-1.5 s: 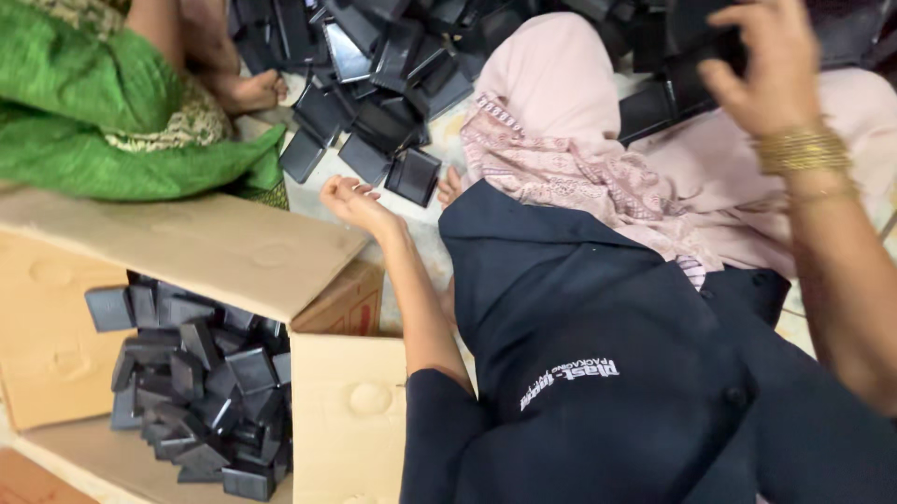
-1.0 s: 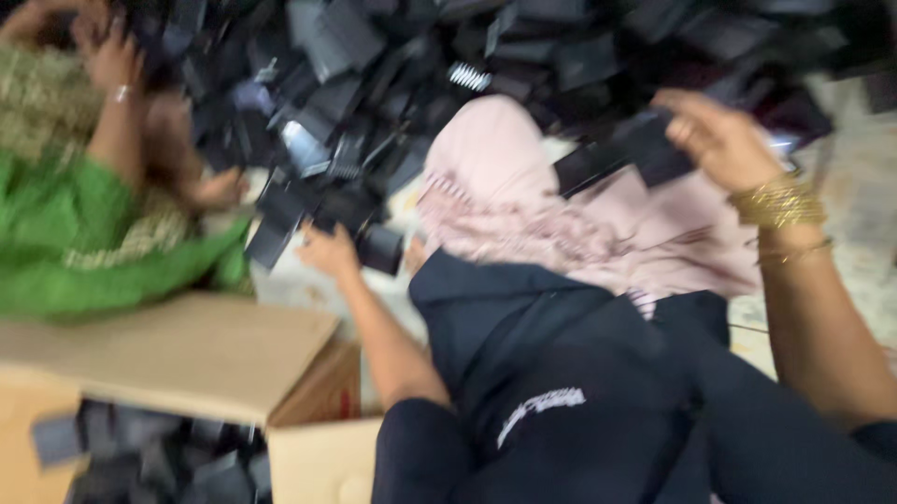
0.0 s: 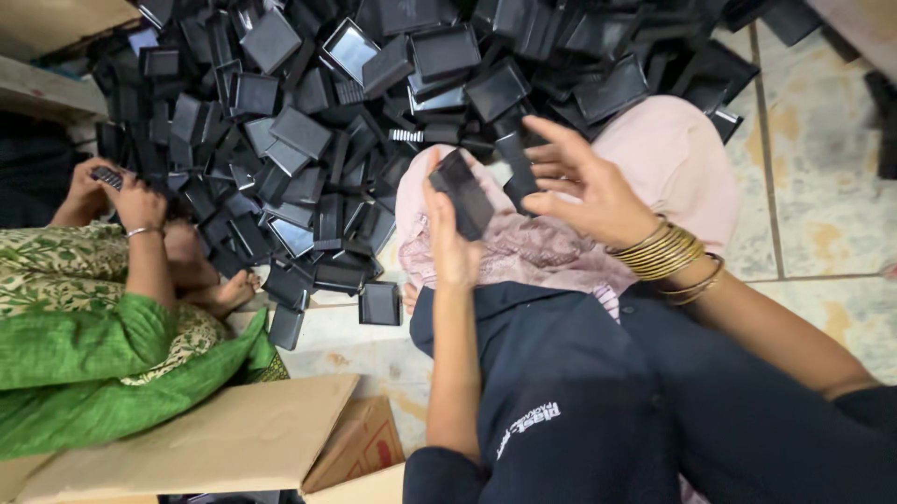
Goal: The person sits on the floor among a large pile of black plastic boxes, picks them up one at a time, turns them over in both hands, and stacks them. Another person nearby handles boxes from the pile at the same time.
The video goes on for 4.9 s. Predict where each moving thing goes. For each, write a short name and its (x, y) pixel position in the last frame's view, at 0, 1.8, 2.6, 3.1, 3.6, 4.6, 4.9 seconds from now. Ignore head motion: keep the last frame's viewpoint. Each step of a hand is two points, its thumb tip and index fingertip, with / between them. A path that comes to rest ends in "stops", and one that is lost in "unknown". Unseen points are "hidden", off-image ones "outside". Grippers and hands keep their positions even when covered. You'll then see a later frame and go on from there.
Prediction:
black plastic box half: (380, 302) (388, 291) (477, 200) (509, 217) (788, 39) hidden hidden
black plastic box half: hidden hidden (491, 191) (515, 210) (793, 33) hidden hidden
black plastic box half: (416, 11) hidden hidden hidden hidden outside outside
left hand: (436, 191)/(434, 153) (404, 294)/(366, 288) (467, 205)/(459, 165) (490, 190)/(482, 196) (430, 223)/(431, 216) (396, 296)/(353, 305) (365, 297)/(370, 276)

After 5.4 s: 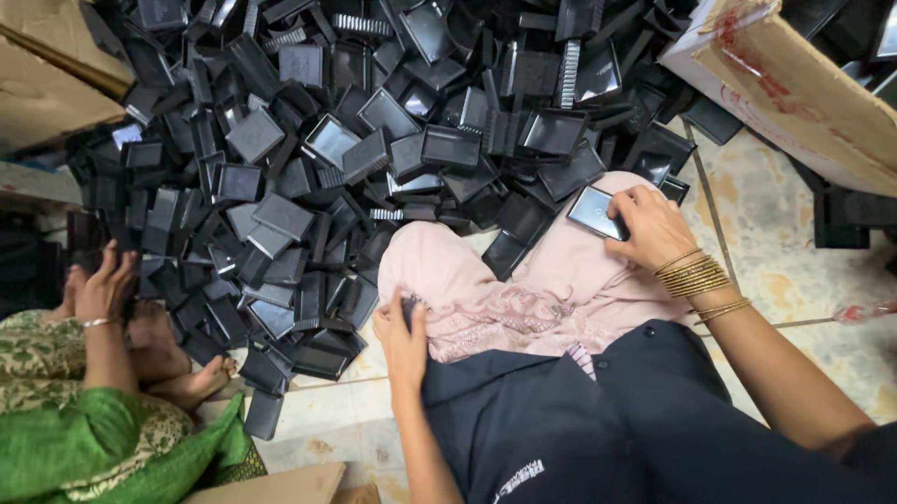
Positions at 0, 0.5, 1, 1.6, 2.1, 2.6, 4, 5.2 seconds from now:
black plastic box half: (408, 311) (424, 293) (428, 295) (424, 302) (446, 289) (499, 294) hidden hidden
black plastic box half: (598, 213) (445, 259) (449, 269) (448, 276) (457, 275) (503, 285) hidden hidden
black plastic box half: (320, 360) (320, 360) (320, 360) (320, 360) (320, 360) (320, 360) (315, 360) (409, 305)
black plastic box half: hidden hidden hidden hidden hidden hidden (484, 133) (432, 273)
left hand: (423, 308)/(397, 286) (391, 281)/(388, 243) (409, 279)/(394, 243) (411, 276)/(402, 242) (411, 277)/(420, 251) (450, 255)/(469, 267) (340, 344)/(297, 368) (405, 304)/(387, 265)
right hand: (610, 245)/(615, 211) (469, 296)/(456, 235) (468, 304)/(451, 250) (469, 309)/(449, 254) (478, 303)/(472, 253) (521, 301)/(516, 277) (500, 143)/(503, 127) (458, 316)/(440, 251)

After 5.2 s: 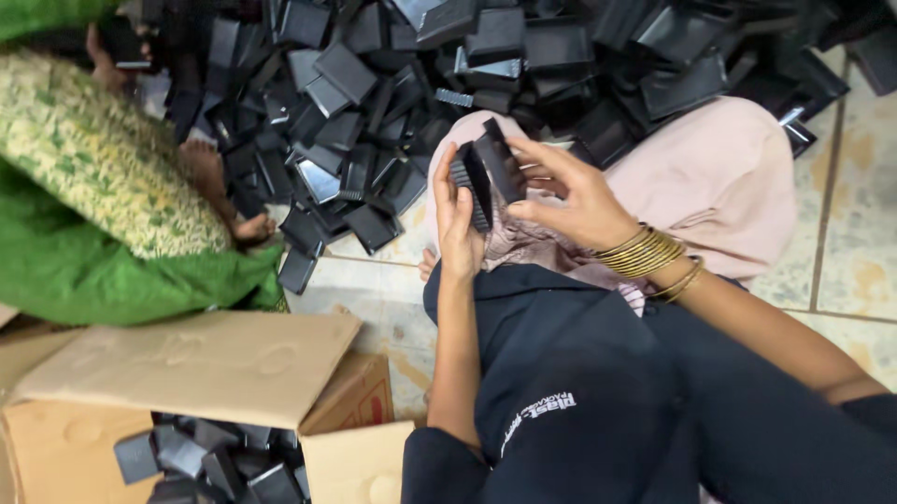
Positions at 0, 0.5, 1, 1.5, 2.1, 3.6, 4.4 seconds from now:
black plastic box half: (469, 189) (487, 161) (505, 170) (568, 203) hidden hidden hidden
black plastic box half: (500, 161) (503, 157) (507, 167) (573, 196) hidden hidden hidden
black plastic box half: (371, 227) (371, 227) (371, 227) (371, 227) (368, 222) (487, 140) (579, 142)
black plastic box half: hidden hidden hidden hidden hidden (767, 130) (584, 144)
left hand: (463, 189)/(450, 145) (479, 164)/(462, 115) (464, 177)/(471, 126) (535, 142)/(542, 144) (390, 217)/(344, 221) (497, 146)/(460, 111) (553, 143)/(540, 98)
right hand: (516, 215)/(515, 138) (510, 205)/(512, 127) (533, 203)/(540, 138) (583, 217)/(584, 189) (683, 151)/(665, 126) (766, 164)/(794, 123) (575, 193)/(595, 106)

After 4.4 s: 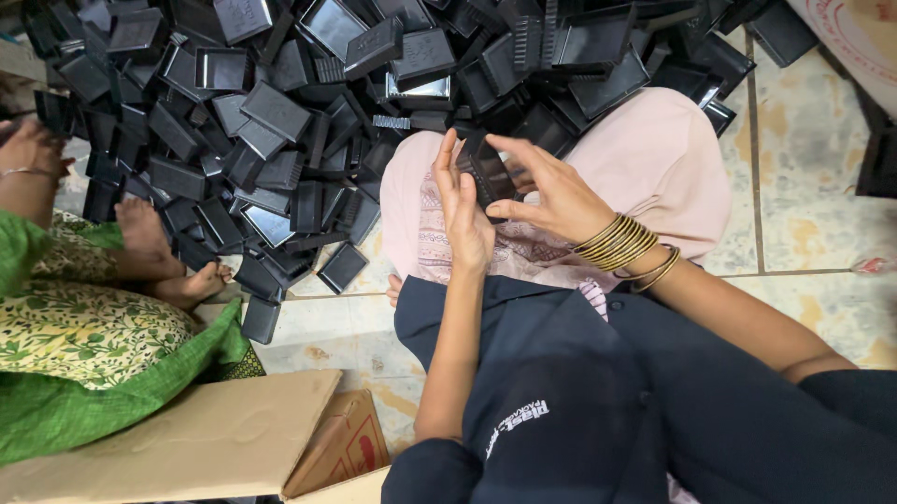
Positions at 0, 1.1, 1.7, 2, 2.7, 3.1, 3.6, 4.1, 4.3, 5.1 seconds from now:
black plastic box half: hidden hidden (410, 223) (456, 193) (482, 135) (519, 150) (529, 154) (537, 192) (568, 188) hidden
black plastic box half: hidden hidden hidden outside (510, 123) (552, 125) (541, 147) (541, 186) (570, 183) hidden
left hand: (464, 174)/(449, 133) (369, 242)/(337, 237) (411, 233)/(393, 205) (473, 202)/(421, 169) (473, 122)/(472, 96) (498, 137)/(510, 105) (502, 139)/(517, 107) (503, 141)/(507, 161) (538, 140)/(535, 149) (363, 270)/(329, 259)
right hand: (492, 214)/(495, 136) (614, 102)/(605, 90) (466, 169)/(450, 138) outside (529, 167)/(534, 129) (555, 168)/(568, 108) (541, 183)/(549, 113) (548, 214)/(548, 178) (581, 202)/(584, 169) (519, 101)/(509, 73)

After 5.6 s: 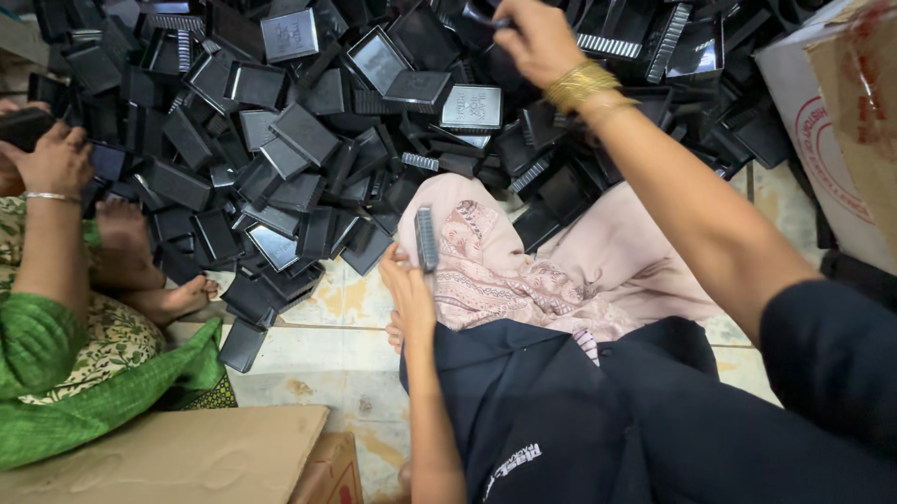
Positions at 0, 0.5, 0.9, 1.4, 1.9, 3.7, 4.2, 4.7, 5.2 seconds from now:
black plastic box half: (426, 238) (428, 202) (517, 228) (534, 232) (521, 259) hidden hidden hidden hidden
black plastic box half: (485, 20) (661, 216) (596, 196) (560, 225) (523, 253) hidden hidden hidden hidden
black plastic box half: (366, 246) (366, 246) (366, 246) (366, 246) (366, 246) (357, 260) (461, 229) stops
left hand: (418, 267)/(402, 245) (445, 213)/(408, 182) (511, 245)/(486, 193) (542, 253)/(517, 196) (499, 225)/(493, 241) (366, 261)/(341, 251) (486, 240)/(465, 210) (482, 238)/(460, 208) (474, 238)/(447, 206)
right hand: (505, 37)/(503, 17) (646, 235)/(670, 192) (604, 242)/(614, 176) (556, 272)/(555, 200) (547, 281)/(553, 246) unknown

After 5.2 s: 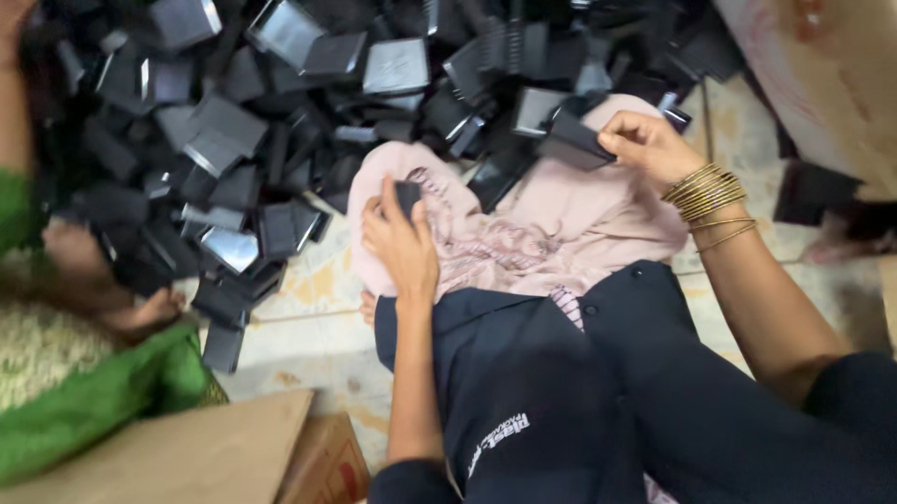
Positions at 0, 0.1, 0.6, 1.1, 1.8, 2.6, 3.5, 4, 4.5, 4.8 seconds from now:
black plastic box half: (408, 199) (395, 199) (437, 188) (483, 199) (496, 224) hidden hidden hidden hidden hidden
black plastic box half: (579, 137) (593, 157) (605, 144) (500, 185) (496, 218) hidden hidden hidden hidden hidden
black plastic box half: (569, 148) (581, 164) (577, 133) (584, 127) (584, 127) (584, 127) (626, 139) (523, 146) (457, 175) (466, 177)
black plastic box half: (278, 228) (278, 228) (278, 228) (278, 228) (278, 228) (278, 228) (369, 236) (395, 196) (340, 184) (386, 180)
left hand: (422, 205)/(386, 176) (420, 206)/(387, 176) (447, 195)/(423, 161) (483, 201)/(462, 157) (447, 192)/(458, 201) (406, 191)/(410, 194) (372, 241)/(354, 226) (408, 194)/(385, 173) (358, 177)/(315, 161) (409, 167)/(359, 156)
right hand: (609, 138)/(611, 141) (619, 144)/(617, 153) (589, 173)/(621, 143) (511, 230)/(506, 153) (507, 244)/(500, 200) unknown

